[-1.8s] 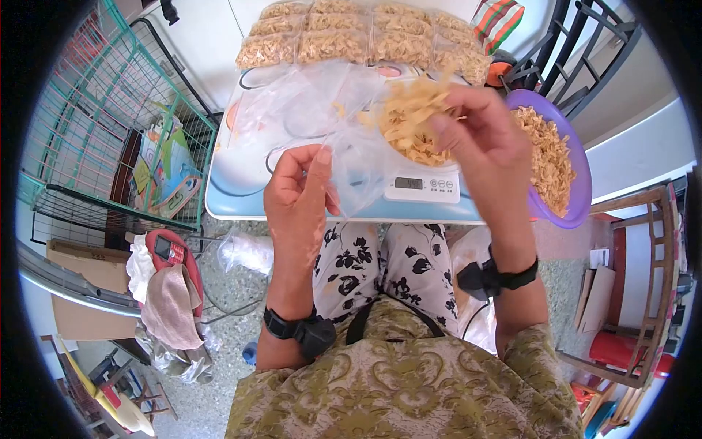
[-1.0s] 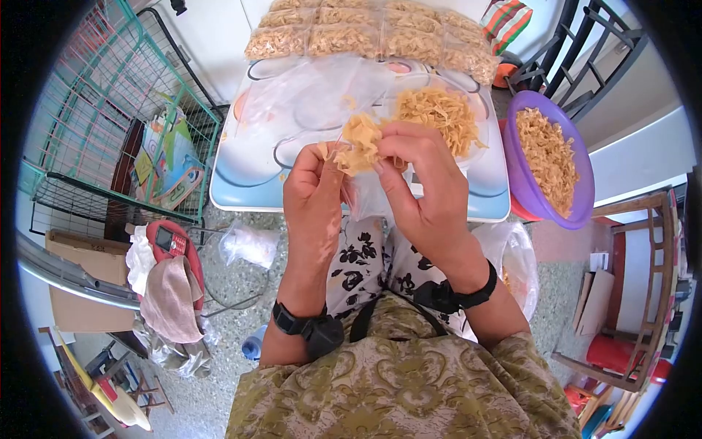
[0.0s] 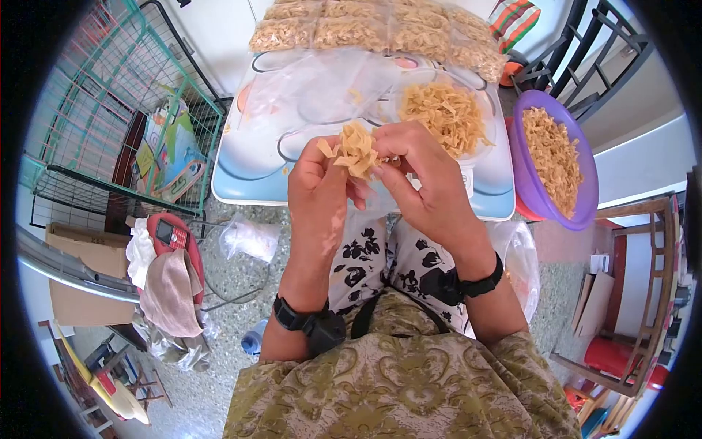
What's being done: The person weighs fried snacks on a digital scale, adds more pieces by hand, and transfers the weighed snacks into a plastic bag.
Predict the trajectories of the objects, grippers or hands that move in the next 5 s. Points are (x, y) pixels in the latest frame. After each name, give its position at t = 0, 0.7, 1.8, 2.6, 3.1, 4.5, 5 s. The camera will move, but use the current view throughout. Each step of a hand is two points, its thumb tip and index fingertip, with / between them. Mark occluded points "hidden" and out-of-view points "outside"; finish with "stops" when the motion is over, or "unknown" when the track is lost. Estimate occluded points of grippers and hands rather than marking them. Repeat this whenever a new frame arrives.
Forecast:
clear zip bag with red seal: (373, 195) (368, 201) (348, 164) (362, 150) (361, 148) (355, 153) (357, 155)
left hand: (343, 145)/(352, 142) (365, 149)/(369, 148) (315, 135)/(323, 137) (330, 139)/(331, 132) stops
right hand: (383, 165)/(385, 152) (387, 187)/(381, 181) (370, 190)/(367, 179) (455, 127)/(458, 102) (425, 130)/(423, 110) (451, 125)/(457, 108) (456, 120)/(456, 105)

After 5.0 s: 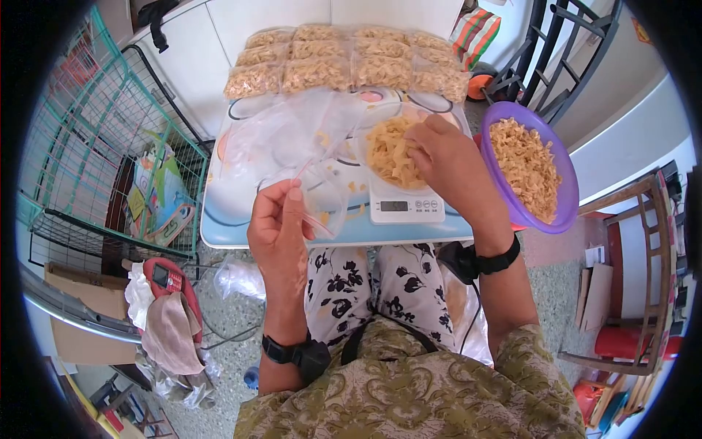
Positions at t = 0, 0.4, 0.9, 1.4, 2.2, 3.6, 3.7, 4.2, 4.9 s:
clear zip bag with red seal: (325, 198) (325, 197) (332, 200) (332, 201) (332, 203) (339, 218) (337, 225) (333, 230) (331, 234)
handful of fried snack strips: hidden (417, 138) (422, 138) (424, 139) (425, 139) (332, 187) (329, 193) (329, 205) (334, 214)
left hand: (295, 188)/(298, 182) (298, 187)/(300, 180) (299, 184)/(303, 176) (302, 184)/(306, 177) (302, 186)/(306, 179) (309, 187)/(315, 180) (308, 188)/(314, 180) (301, 192)/(312, 184) (301, 193)/(313, 188)
right hand: (417, 150)/(415, 136) (432, 134)/(430, 123) (432, 137)/(430, 119) (433, 136)/(430, 120) (434, 134)/(431, 119) (351, 188)/(339, 167) (348, 196)/(334, 175) (351, 204)/(338, 191) (348, 208)/(333, 198)

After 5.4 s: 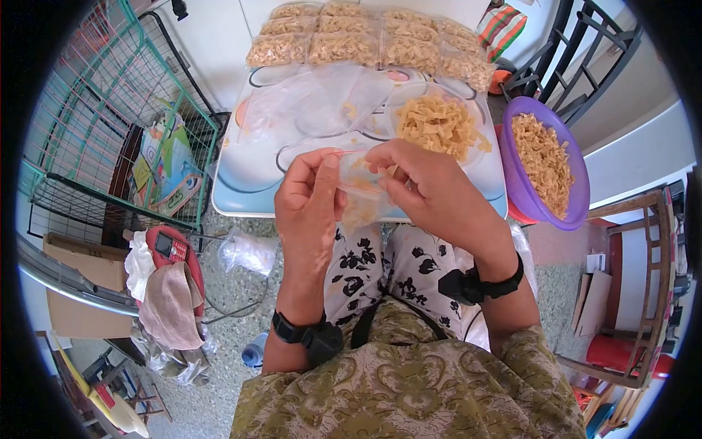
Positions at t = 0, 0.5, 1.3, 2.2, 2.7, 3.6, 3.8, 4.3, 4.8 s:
clear zip bag with red seal: (360, 195) (363, 196) (363, 190) (349, 180) (349, 178) (350, 180) (350, 179) (350, 179) (356, 189)
left hand: (332, 153)/(342, 152) (337, 153)/(346, 152) (339, 153)/(345, 152) (311, 151)/(318, 148) (314, 152)/(319, 148) (317, 152)/(324, 147) unknown
right hand: (391, 177)/(379, 159) (383, 171)/(364, 158) (383, 178)/(363, 160) (384, 168)/(369, 138) (376, 167)/(361, 138) (369, 156)/(382, 147) (367, 152)/(380, 143) (368, 177)/(375, 173) (360, 173)/(372, 176)

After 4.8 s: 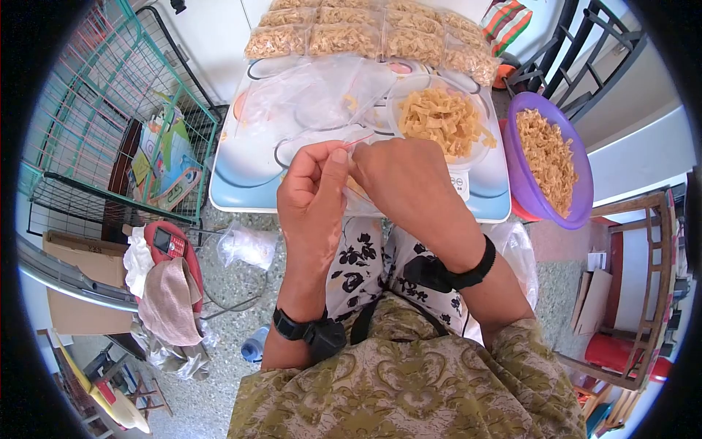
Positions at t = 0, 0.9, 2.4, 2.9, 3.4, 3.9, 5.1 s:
clear zip bag with red seal: (356, 184) (365, 164) (365, 163) (370, 165) (362, 179) (355, 175) (351, 171)
handful of fried snack strips: hidden hidden (473, 95) (443, 98) (357, 145) (353, 156) hidden
left hand: (337, 149)/(346, 147) (333, 148)/(339, 145) (335, 146)/(339, 142) (342, 146)/(345, 142) (331, 148)/(336, 145) (328, 149)/(335, 146) (320, 148)/(327, 150)
right hand: (361, 167)/(374, 171) (451, 142)/(452, 109) (480, 89)/(474, 81) (454, 90)/(444, 81) (367, 143)/(366, 126) (373, 154)/(374, 140) (377, 173)/(358, 151)

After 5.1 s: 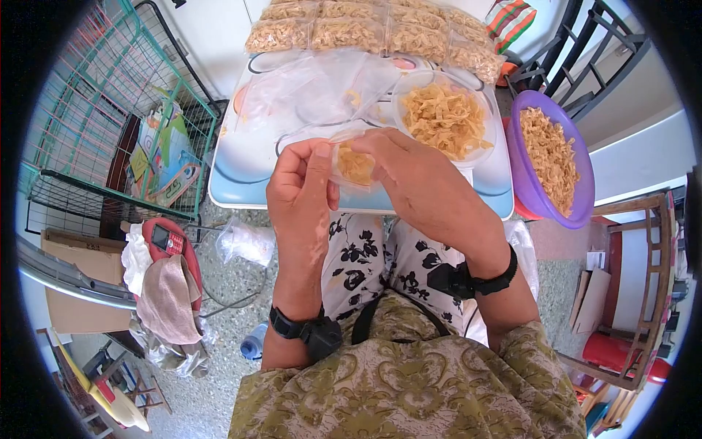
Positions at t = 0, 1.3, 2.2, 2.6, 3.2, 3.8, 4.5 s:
right hand: (383, 169)/(363, 146) (488, 137)/(494, 121) (452, 111)/(444, 90) (453, 118)/(462, 104) (445, 136)/(460, 97) (446, 135)/(450, 113) (449, 130)/(453, 112)

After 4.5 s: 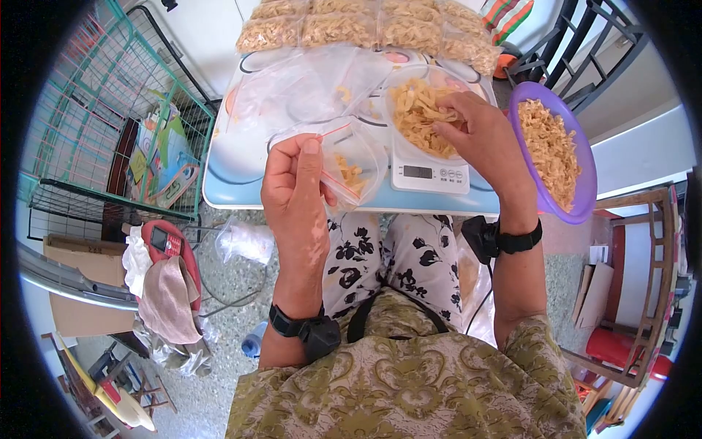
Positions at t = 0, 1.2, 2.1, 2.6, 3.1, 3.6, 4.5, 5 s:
clear zip bag with red seal: (353, 165) (354, 166) (357, 165) (369, 165) (365, 169) (354, 184) (356, 191) (358, 189)
handful of fried snack strips: (444, 114) (458, 102) (455, 87) (469, 76) (384, 131) (344, 169) (359, 179) (354, 173)
left hand: (311, 139)/(318, 137) (312, 139)/(321, 138) (315, 138)/(324, 137) (327, 136)/(335, 133) (323, 140)/(332, 139) (321, 145)/(329, 143) (324, 142)/(332, 144) (332, 142)/(338, 144)
right hand: (442, 124)/(446, 106) (449, 102)/(452, 91) (465, 82)/(454, 77) (492, 76)/(479, 73) (388, 145)/(385, 123) (372, 187)/(356, 170) (365, 188)/(355, 160) (366, 186)/(361, 165)

